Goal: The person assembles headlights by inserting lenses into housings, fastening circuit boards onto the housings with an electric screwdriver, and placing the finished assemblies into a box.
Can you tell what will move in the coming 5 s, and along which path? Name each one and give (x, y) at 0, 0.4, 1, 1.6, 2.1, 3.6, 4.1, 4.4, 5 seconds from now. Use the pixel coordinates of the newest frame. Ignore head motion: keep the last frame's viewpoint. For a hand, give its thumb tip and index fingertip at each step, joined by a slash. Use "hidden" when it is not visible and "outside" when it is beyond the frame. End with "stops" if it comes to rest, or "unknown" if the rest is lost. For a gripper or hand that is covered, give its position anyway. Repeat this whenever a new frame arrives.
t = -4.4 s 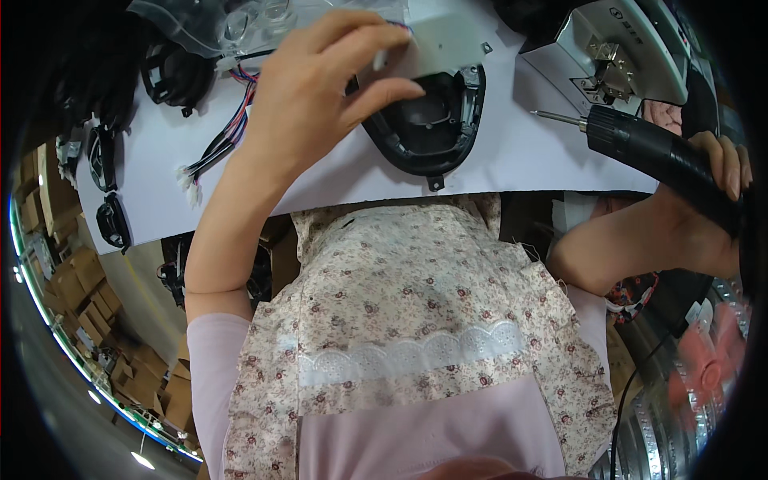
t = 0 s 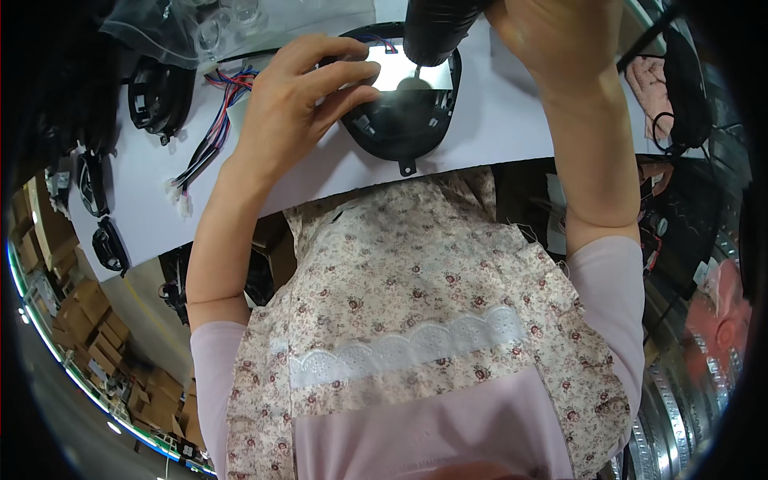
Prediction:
black electric screwdriver: hidden (693, 102) (655, 64) outside outside (509, 49) (501, 36) (494, 44) (387, 12)
black headlight housing: (398, 98) (391, 90) (388, 96) (393, 98) (405, 100) (415, 132) (402, 125) stops
silver circuit board with wires: (406, 65) (400, 70) (392, 73) (395, 76) (406, 77) (416, 114) (408, 108) stops
left hand: (366, 93)/(373, 65) (359, 103)/(359, 69) (358, 107)/(344, 46) (368, 104)/(354, 54) (374, 102)/(364, 49) (391, 141)/(375, 90) (379, 134)/(371, 75) (387, 139)/(366, 78) (383, 134)/(362, 81)

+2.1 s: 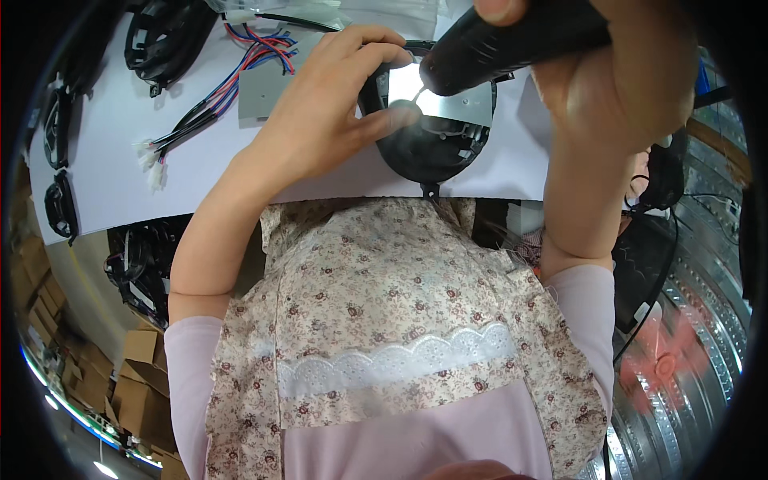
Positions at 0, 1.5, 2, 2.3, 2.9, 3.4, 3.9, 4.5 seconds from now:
black electric screwdriver: (516, 38) (595, 131) (572, 105) (569, 113) (567, 81) (562, 60) (639, 141) (637, 93)
black headlight housing: (432, 118) (432, 151) (420, 141) (417, 144) (417, 141) (415, 140) (429, 131) (48, 301)
silver circuit board with wires: (439, 96) (438, 134) (431, 126) (426, 131) (425, 128) (422, 126) (433, 122) hidden
left hand: (397, 110)/(409, 56) (403, 153)/(408, 100) (395, 144)/(404, 83) (399, 150)/(400, 84) (395, 144)/(392, 87) (395, 143)/(391, 84) (408, 199)/(414, 181) (59, 325)/(49, 318)

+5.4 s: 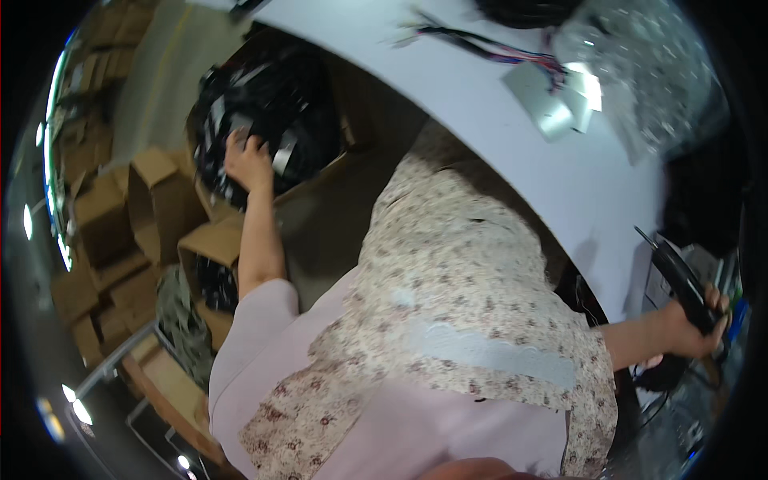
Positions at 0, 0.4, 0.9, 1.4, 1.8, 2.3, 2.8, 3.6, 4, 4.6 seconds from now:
black electric screwdriver: (684, 288) (674, 293) (670, 333) (637, 252) (643, 238) (657, 295) (653, 296) (645, 303) (646, 299) (632, 304)
black headlight housing: (528, 7) (528, 7) outside (590, 189) stops
clear plastic lens: hidden hidden hidden hidden hidden (634, 92) (633, 162) (591, 196) (597, 199) (622, 223)
black lens retaining ring: hidden hidden hidden hidden hidden (703, 254) (693, 254) (689, 254) (689, 250) (666, 228)
left hand: (265, 146)/(259, 140) (324, 45)/(317, 30) outside (563, 226)/(574, 223) (618, 68)/(623, 58) (628, 78)/(628, 69) (624, 147)/(636, 144) (586, 179)/(591, 170) (592, 180)/(606, 170) (655, 238)/(659, 204)
right hand: (719, 327)/(722, 318) (706, 325)/(714, 317) (693, 323)/(706, 302) (642, 224)/(665, 213) (656, 204)/(674, 202) (665, 276)/(688, 249) (659, 281)/(675, 247) (647, 291)/(663, 252) (645, 288)/(669, 248) (611, 313)/(635, 243)

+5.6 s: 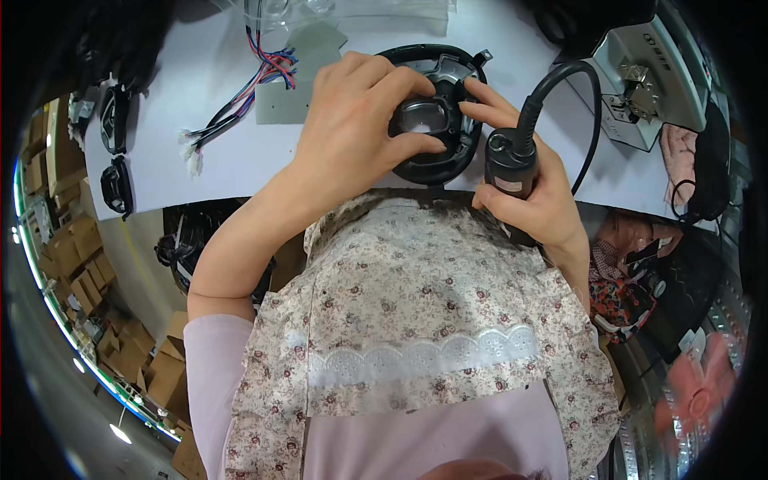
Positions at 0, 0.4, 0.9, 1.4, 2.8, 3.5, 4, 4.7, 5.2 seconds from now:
black electric screwdriver: (510, 174) (517, 170) (609, 190) (620, 191) (717, 206) (670, 189) (657, 184) (668, 163) (684, 165)
black headlight housing: (428, 114) (436, 112) (449, 103) stops
silver circuit board with wires: (282, 104) (282, 104) (294, 105) (290, 94) (395, 58) (397, 47) (397, 47) (395, 47) (426, 28)
clear plastic lens: (422, 118) (431, 116) (451, 104) stops
black lens retaining ring: (425, 118) (432, 116) (451, 104) stops
left hand: (425, 139)/(423, 91) (442, 136)/(433, 91) (313, 122)/(298, 79) (288, 124)/(274, 73) (376, 98)/(364, 43) (496, 146)/(496, 124) (475, 142)/(487, 121) (383, 80)/(358, 41) (392, 73)/(366, 16)
right hand: (486, 192)/(467, 114) (492, 185)/(476, 110) (599, 187)/(592, 105) (620, 190)/(611, 95) unknown

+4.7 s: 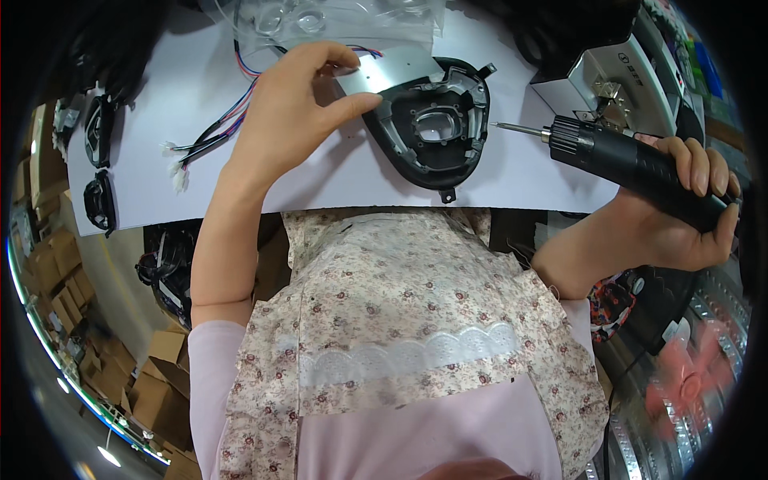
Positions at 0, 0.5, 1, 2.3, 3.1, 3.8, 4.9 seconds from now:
black electric screwdriver: (636, 168) (652, 168) (623, 133) (671, 127) (703, 166) (523, 61) (521, 47)
silver circuit board with wires: (386, 71) (419, 56) (436, 107) (443, 106) (439, 111) (422, 112) (413, 114)
left hand: (372, 101)/(349, 63) (383, 96)/(363, 41) (396, 141)/(401, 99) (397, 139)/(400, 100) (390, 139)/(393, 99) (401, 140)/(389, 87) (405, 152)/(392, 108)

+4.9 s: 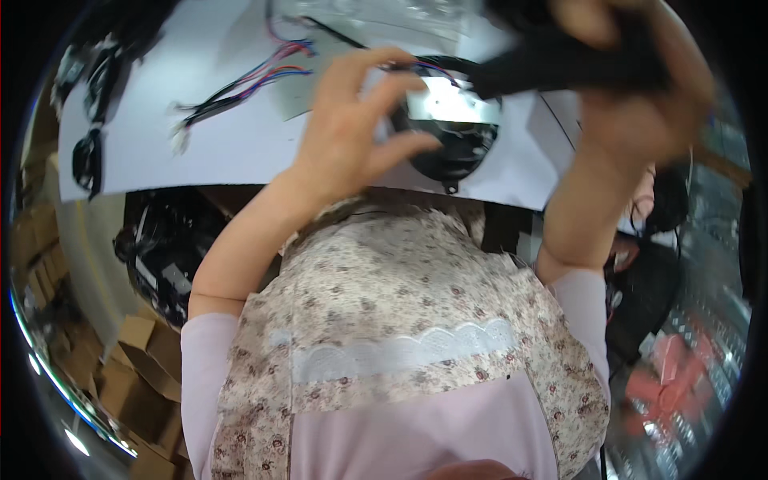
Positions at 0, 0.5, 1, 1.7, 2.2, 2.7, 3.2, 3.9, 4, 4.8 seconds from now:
black electric screwdriver: (564, 62) (604, 91) (634, 119) (646, 115) (644, 195) (621, 218) (529, 120) (559, 168) (563, 174) (560, 176)
black headlight housing: (446, 120) (419, 169) (133, 339) hidden hidden hidden hidden hidden hidden hidden
silver circuit board with wires: (452, 102) (418, 129) hidden hidden hidden hidden hidden hidden hidden hidden
black headlight housing: hidden hidden hidden hidden (146, 11) (175, 45) (374, 109) (421, 128) stops
clear plastic lens: hidden hidden hidden hidden hidden hidden hidden (354, 7) (354, 6) (366, 27)
left hand: (427, 140)/(425, 96) (411, 186)/(403, 178) (141, 350)/(139, 349) (168, 325)/(167, 327) (147, 39)/(132, 33) (149, 61)/(144, 59) (369, 153)/(361, 142) (360, 3)/outside (355, 3)/outside (365, 9)/(345, 8)

